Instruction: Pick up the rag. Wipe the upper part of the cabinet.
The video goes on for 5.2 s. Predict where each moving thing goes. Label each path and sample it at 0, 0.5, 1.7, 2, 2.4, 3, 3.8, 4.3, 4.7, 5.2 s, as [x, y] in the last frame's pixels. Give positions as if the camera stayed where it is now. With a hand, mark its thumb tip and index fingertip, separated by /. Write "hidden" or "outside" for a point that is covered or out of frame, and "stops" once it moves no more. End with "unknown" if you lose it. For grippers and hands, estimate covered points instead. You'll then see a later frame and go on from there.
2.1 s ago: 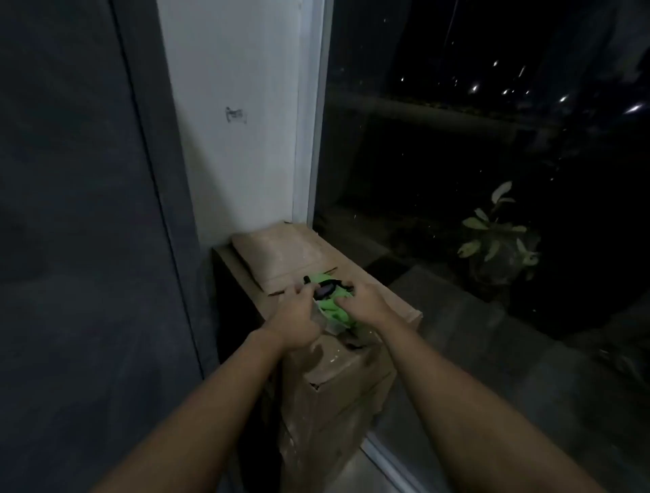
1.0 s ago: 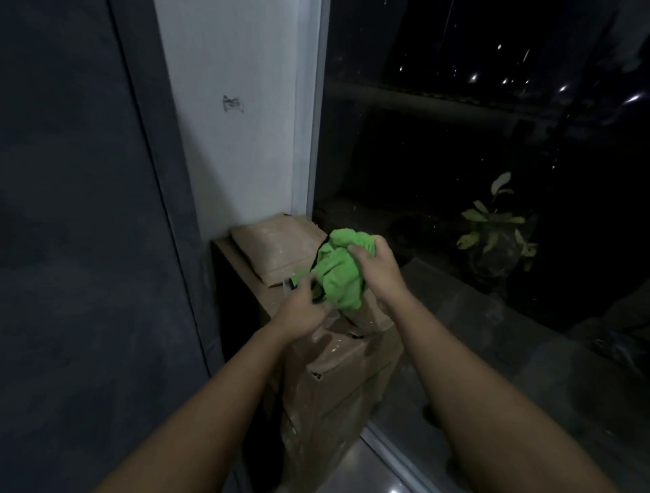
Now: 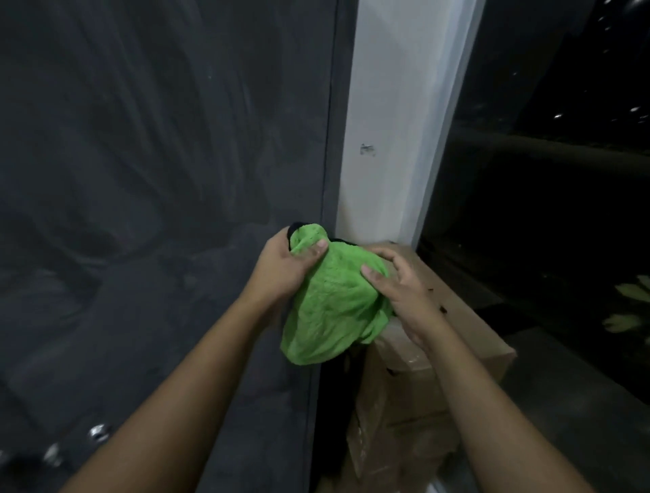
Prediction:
green and gray rag: [333, 300] [299, 386] outside outside outside outside outside outside outside outside
left hand: [325, 240]/[323, 239] [281, 388]/[265, 291] outside outside outside outside outside outside outside outside
right hand: [361, 269]/[367, 257] [319, 384]/[304, 354] [61, 440]/[70, 410] [26, 383]/[41, 378] outside outside outside outside outside outside

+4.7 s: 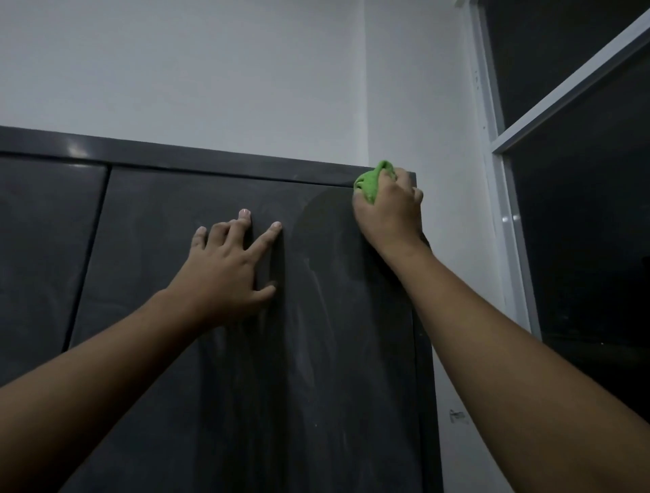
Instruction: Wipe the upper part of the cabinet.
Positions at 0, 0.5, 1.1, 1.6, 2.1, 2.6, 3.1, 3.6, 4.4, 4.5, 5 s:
green and gray rag: [375, 185] [261, 172] [203, 202] [238, 175] [171, 153] [263, 166] [129, 158] [154, 179] [169, 195] [175, 206] [209, 252]
left hand: [281, 282]/[279, 212] [235, 256]/[230, 214] [175, 167]/[189, 176] [249, 209]/[250, 164] [175, 165]/[168, 129] [264, 182]/[271, 148] [129, 182]/[105, 134] [140, 187]/[140, 149] [176, 201]/[161, 172] [194, 212]/[172, 182] [212, 263]/[212, 242]
right hand: [358, 190]/[382, 173] [245, 189]/[258, 156] [184, 191]/[204, 136] [280, 178]/[285, 155] [279, 181]/[285, 155] [286, 187]/[295, 150] [263, 199]/[280, 154] [263, 198]/[280, 156] [265, 203]/[282, 159] stops

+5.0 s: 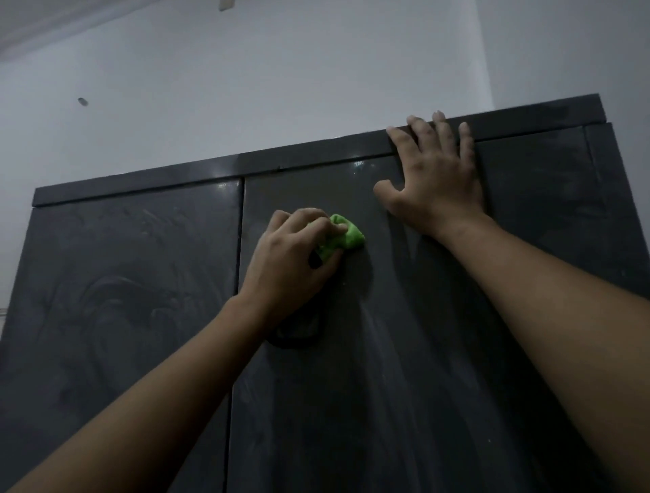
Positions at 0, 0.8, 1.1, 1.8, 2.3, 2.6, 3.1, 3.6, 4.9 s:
green and gray rag: [335, 241] [349, 244] [270, 203] [261, 179] [286, 188] [334, 185] [371, 199] [380, 215] [559, 156]
left hand: [340, 252]/[337, 231] [348, 250]/[356, 233] [273, 206]/[269, 188] [253, 165]/[244, 156] [291, 189]/[288, 173] [329, 186]/[335, 163] [364, 229]/[359, 183] [351, 242]/[360, 174] [387, 231]/[392, 191]
right hand: [382, 182]/[395, 127] [380, 185]/[369, 141] [374, 202]/[349, 163] [372, 208]/[347, 168] [372, 207]/[346, 172] [374, 196]/[356, 160] [345, 195]/[376, 151] [376, 252]/[403, 188] [547, 164]/[535, 141]

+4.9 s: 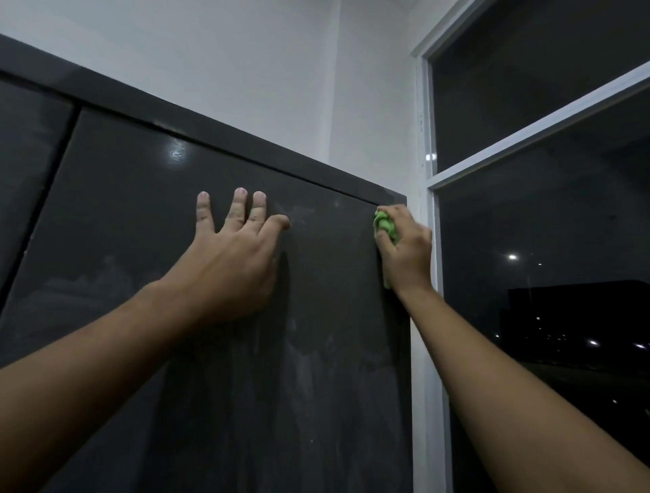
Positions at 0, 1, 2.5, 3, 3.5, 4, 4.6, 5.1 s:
green and gray rag: [387, 229] [264, 223] [20, 110] [46, 96] outside outside outside outside
left hand: [272, 247]/[283, 211] [165, 224]/[198, 195] [19, 123]/[14, 157] [90, 129]/[90, 86] outside outside outside outside
right hand: [380, 231]/[377, 213] [254, 237]/[242, 204] [47, 70]/[41, 116] [121, 138]/[101, 106] [68, 154]/[96, 94] [64, 166]/[84, 107] outside outside

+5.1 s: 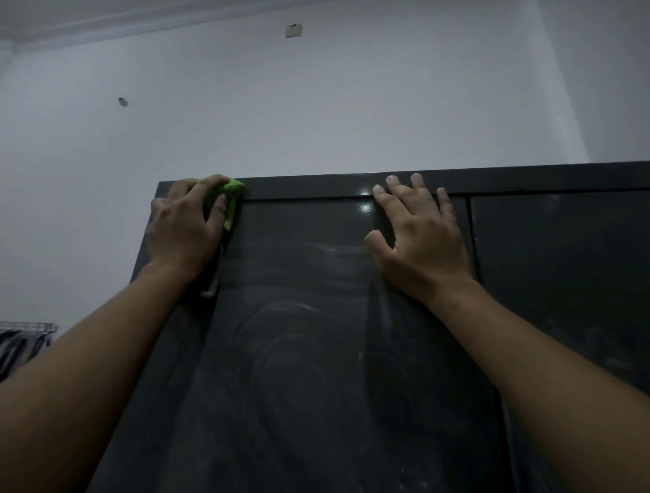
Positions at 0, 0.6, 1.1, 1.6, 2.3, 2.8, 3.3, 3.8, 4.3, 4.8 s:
green and gray rag: [223, 206] [211, 211] [240, 208] [269, 216] [351, 223] [405, 287] [440, 258] [390, 324] [467, 317] [492, 367]
left hand: [221, 195]/[219, 176] [209, 206]/[208, 183] [241, 215]/[240, 189] [270, 215]/[266, 191] [352, 224]/[348, 197] [412, 294]/[420, 264] [447, 264]/[442, 234] [394, 330]/[398, 296] [471, 330]/[465, 290] [489, 374]/[489, 332]
right hand: [374, 230]/[378, 184] [364, 238]/[381, 188] [363, 239]/[381, 190] [364, 241]/[383, 188] [408, 229]/[376, 186] [436, 214]/[393, 189] [450, 200]/[434, 173] [444, 231]/[425, 185] [464, 233]/[432, 202] [477, 247]/[434, 207]

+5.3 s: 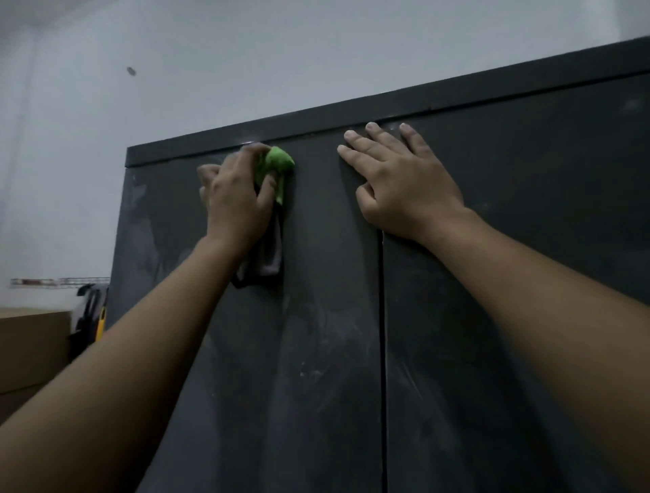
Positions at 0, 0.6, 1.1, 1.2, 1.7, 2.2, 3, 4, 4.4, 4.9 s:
green and gray rag: [273, 185] [289, 171] [207, 167] [187, 170] [137, 222] [127, 204] [132, 218] [163, 238] [190, 305] [189, 254]
left hand: [268, 179]/[265, 153] [286, 171]/[284, 144] [195, 171]/[205, 142] [175, 173]/[186, 144] [129, 217]/[133, 194] [121, 189]/[122, 170] [125, 210]/[129, 191] [156, 232]/[156, 215] [188, 312]/[192, 284] [183, 252]/[183, 229]
right hand: [364, 183]/[343, 144] [351, 203]/[335, 160] [264, 237]/[258, 198] [236, 245]/[234, 203] [226, 221]/[223, 208] [229, 221]/[220, 200] [230, 222]/[221, 199] [232, 223]/[220, 200] [231, 225]/[221, 201] [240, 222]/[222, 203]

